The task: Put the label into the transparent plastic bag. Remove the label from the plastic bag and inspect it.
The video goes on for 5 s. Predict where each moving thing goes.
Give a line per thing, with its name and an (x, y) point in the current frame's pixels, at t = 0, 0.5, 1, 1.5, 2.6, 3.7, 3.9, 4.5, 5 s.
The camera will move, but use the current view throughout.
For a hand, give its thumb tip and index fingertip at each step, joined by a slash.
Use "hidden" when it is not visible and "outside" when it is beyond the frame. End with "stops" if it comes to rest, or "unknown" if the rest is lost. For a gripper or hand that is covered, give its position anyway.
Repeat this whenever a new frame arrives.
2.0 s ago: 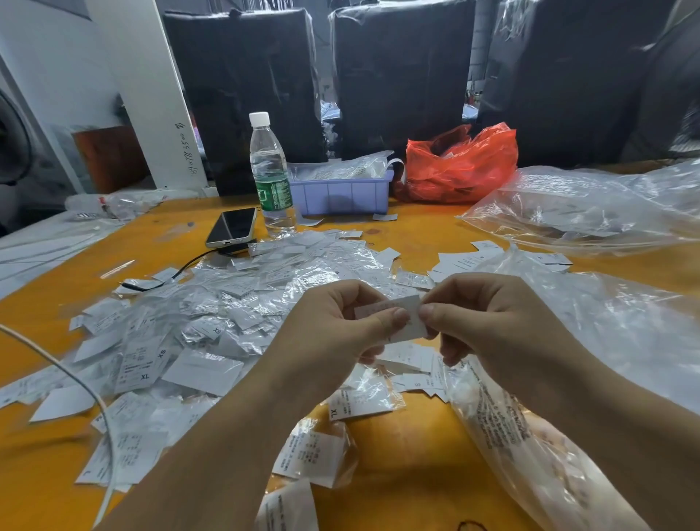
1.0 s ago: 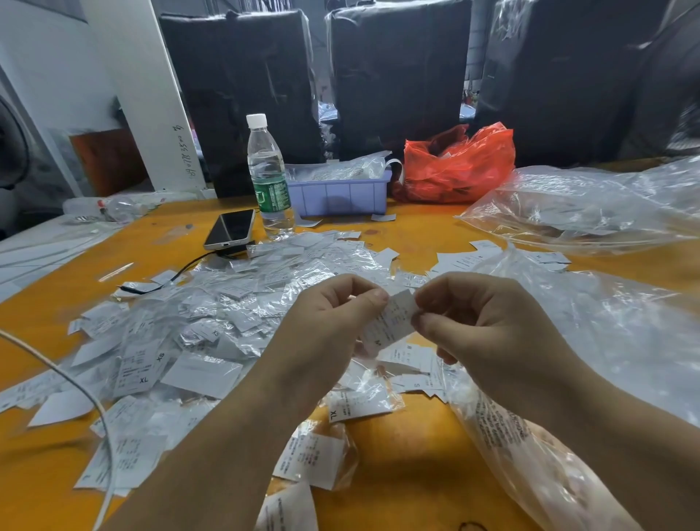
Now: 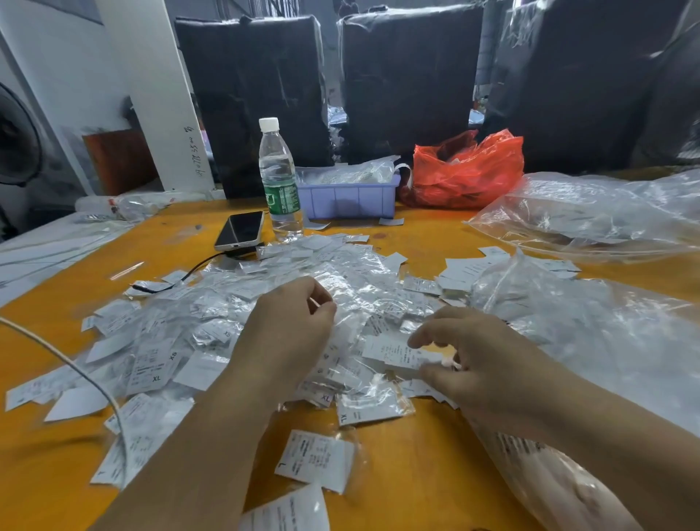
white printed label: hidden (413, 373) (399, 302) (405, 337) (416, 350) (423, 359) (422, 358) (422, 355) (385, 304)
small transparent plastic bag: hidden hidden hidden hidden hidden hidden hidden (537, 362) (437, 282)
large clear bag with printed warning text: (585, 380) (585, 380) (585, 380) (585, 380) (642, 445) (642, 451) (635, 449) (634, 449) (571, 384)
left hand: (333, 298)/(337, 303) (387, 316)/(386, 306) (424, 312)/(418, 309) (408, 340)/(419, 344) (429, 350)/(436, 345) (435, 359)/(443, 358) (437, 358)/(444, 356) (434, 354)/(442, 347) (395, 309)/(402, 299)
right hand: (412, 357)/(396, 336) (412, 354)/(411, 365) (415, 332)/(402, 337) (445, 304)/(433, 318) (550, 397)/(541, 410) (550, 388)/(521, 380) (557, 404)/(544, 411) (525, 362)/(518, 373) (412, 293)/(423, 263)

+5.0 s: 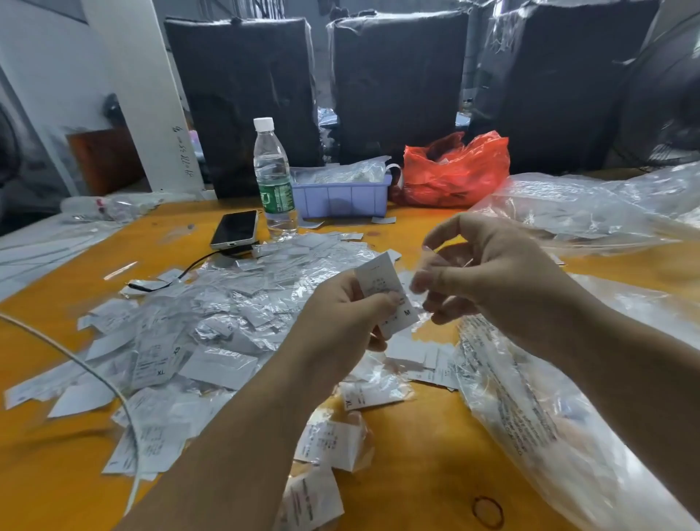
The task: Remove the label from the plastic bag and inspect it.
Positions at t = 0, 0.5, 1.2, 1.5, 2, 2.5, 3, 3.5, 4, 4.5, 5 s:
white printed label: (386, 293) (379, 292) (379, 285) (372, 280) (369, 278) (377, 282) (374, 276) stops
small transparent plastic bag: (435, 270) (423, 291) (435, 281) (432, 284) (438, 283) (435, 288) (440, 280) (439, 281) (434, 282) stops
left hand: (395, 299)/(402, 289) (395, 292)/(388, 271) (394, 288)/(399, 277) (387, 284)/(387, 274) (385, 279)/(383, 272) (404, 295)/(393, 277) stops
right hand: (413, 282)/(422, 254) (413, 309)/(399, 282) (420, 287)/(422, 290) (416, 296)/(425, 296) (419, 294)/(446, 297) (415, 309)/(431, 302) (424, 282)/(436, 292) (420, 290)/(437, 293) (416, 305)/(427, 304) (423, 288)/(442, 294) (417, 302)/(426, 296)

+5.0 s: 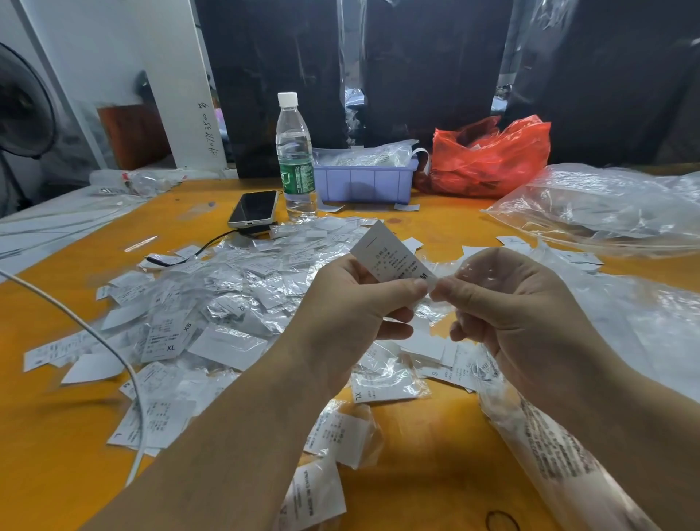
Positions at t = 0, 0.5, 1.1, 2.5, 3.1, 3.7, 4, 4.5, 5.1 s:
white printed label: (392, 261) (387, 261) (391, 260) (394, 275) (401, 278) (429, 279) (432, 285) (458, 294) (456, 293)
small transparent plastic bag: (459, 274) (457, 275) (456, 276) (457, 287) (458, 289) (456, 283) (452, 285) (458, 291) (456, 291)
left hand: (429, 286)/(411, 268) (421, 282)/(410, 267) (429, 283)/(419, 272) (438, 291)/(426, 279) (440, 294)/(431, 287) (425, 291)/(431, 280) (408, 278)/(411, 284) (414, 285)/(419, 294) (414, 288)/(418, 292)
right hand: (441, 294)/(451, 289) (444, 285)/(445, 264) (444, 288)/(442, 266) (431, 306)/(432, 276) (424, 310)/(426, 291) (431, 302)/(437, 270) (437, 299)/(436, 270) (432, 310)/(434, 270) (434, 306)/(439, 262)

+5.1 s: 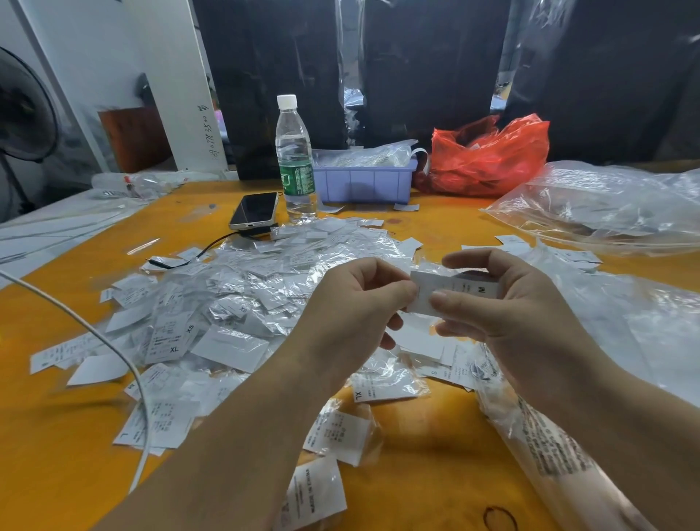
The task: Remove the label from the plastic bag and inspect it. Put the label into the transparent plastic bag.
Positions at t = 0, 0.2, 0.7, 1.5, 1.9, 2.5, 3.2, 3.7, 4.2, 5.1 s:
white printed label: (454, 293) (456, 295) (438, 309) (344, 288) hidden hidden hidden hidden hidden hidden
small transparent plastic bag: (454, 291) (456, 293) (438, 309) (346, 292) hidden hidden hidden hidden hidden hidden
white printed label: hidden hidden hidden hidden (417, 330) (414, 305) (427, 310) (431, 314) (444, 325) (441, 305)
large clear bag with printed warning text: (596, 371) (596, 371) (596, 371) (596, 371) (596, 371) (596, 371) (596, 371) (596, 371) (667, 460) (648, 421)
left hand: (412, 289)/(416, 293) (415, 290)/(419, 294) (418, 291)/(418, 299) (352, 281)/(347, 274) (391, 284)/(383, 270) (415, 304)/(420, 320) (428, 310)/(428, 324) (425, 317)/(430, 321) (437, 328)/(439, 335) (432, 309)/(440, 318)
right hand: (432, 306)/(437, 262) (430, 309)/(437, 262) (430, 310)/(425, 266) (415, 351)/(403, 313) (427, 327)/(409, 300) (422, 308)/(416, 293) (443, 302)/(422, 288) (466, 295)/(456, 291) (616, 435)/(598, 415) (557, 310)/(561, 331)

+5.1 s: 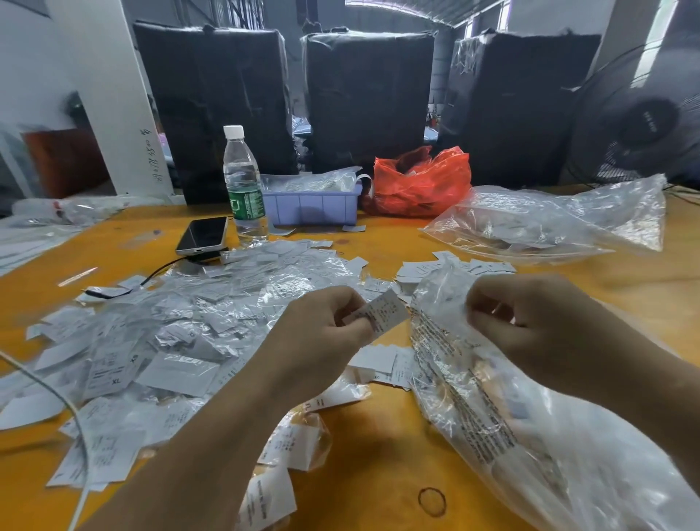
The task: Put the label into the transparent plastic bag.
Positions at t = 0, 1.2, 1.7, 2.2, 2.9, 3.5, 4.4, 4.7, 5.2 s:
white printed label: (377, 315) (339, 303) (312, 287) (333, 308) (317, 247) (337, 266) (338, 265) (341, 272) (319, 267)
small transparent plastic bag: (481, 317) (369, 295) (352, 278) (365, 309) (361, 308) (362, 318) (360, 323) (360, 322) (362, 318)
large clear bag with printed warning text: (530, 394) (495, 363) stops
left hand: (370, 320)/(377, 327) (346, 272)/(368, 308) (333, 273)/(334, 284) (367, 309)/(361, 310) (327, 266)/(312, 230) (338, 268)/(348, 272) (343, 267)/(347, 272) (343, 272)/(349, 281) (321, 265)/(328, 269)
right hand: (470, 313)/(472, 330) (374, 302)/(392, 304) (407, 335)/(391, 315) (358, 321)/(353, 303) (369, 307)/(371, 322) (362, 317)/(381, 331) (362, 320)/(386, 332) (363, 319)/(386, 331) (365, 315)/(388, 326)

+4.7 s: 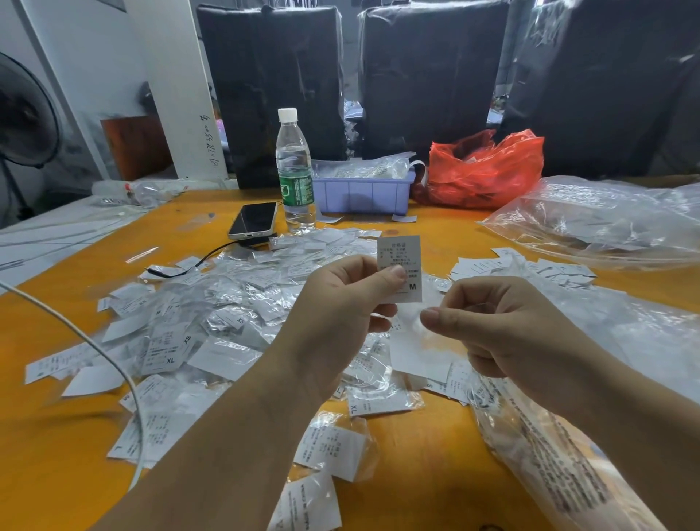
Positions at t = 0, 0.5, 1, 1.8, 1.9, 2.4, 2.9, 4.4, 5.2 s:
white printed label: (399, 268) (374, 261) (385, 264) (413, 278) (417, 279) (429, 263) (426, 280) (445, 290) (443, 293)
small transparent plastic bag: (420, 327) (422, 322) (421, 326) (420, 337) (421, 337) (429, 315) (428, 319) (438, 322) (437, 325)
left hand: (400, 269)/(407, 279) (376, 259)/(383, 264) (386, 261)/(394, 268) (422, 280)/(420, 292) (423, 288)/(424, 298) (433, 287)/(437, 297) (436, 309)/(433, 311) (448, 349)/(432, 354) (444, 346)/(423, 351)
right hand: (425, 324)/(448, 340) (427, 320)/(451, 334) (424, 321)/(448, 337) (416, 324)/(433, 343) (417, 322)/(434, 342) (432, 308)/(431, 323) (440, 307)/(442, 316) (462, 306)/(473, 323) (462, 309)/(475, 325)

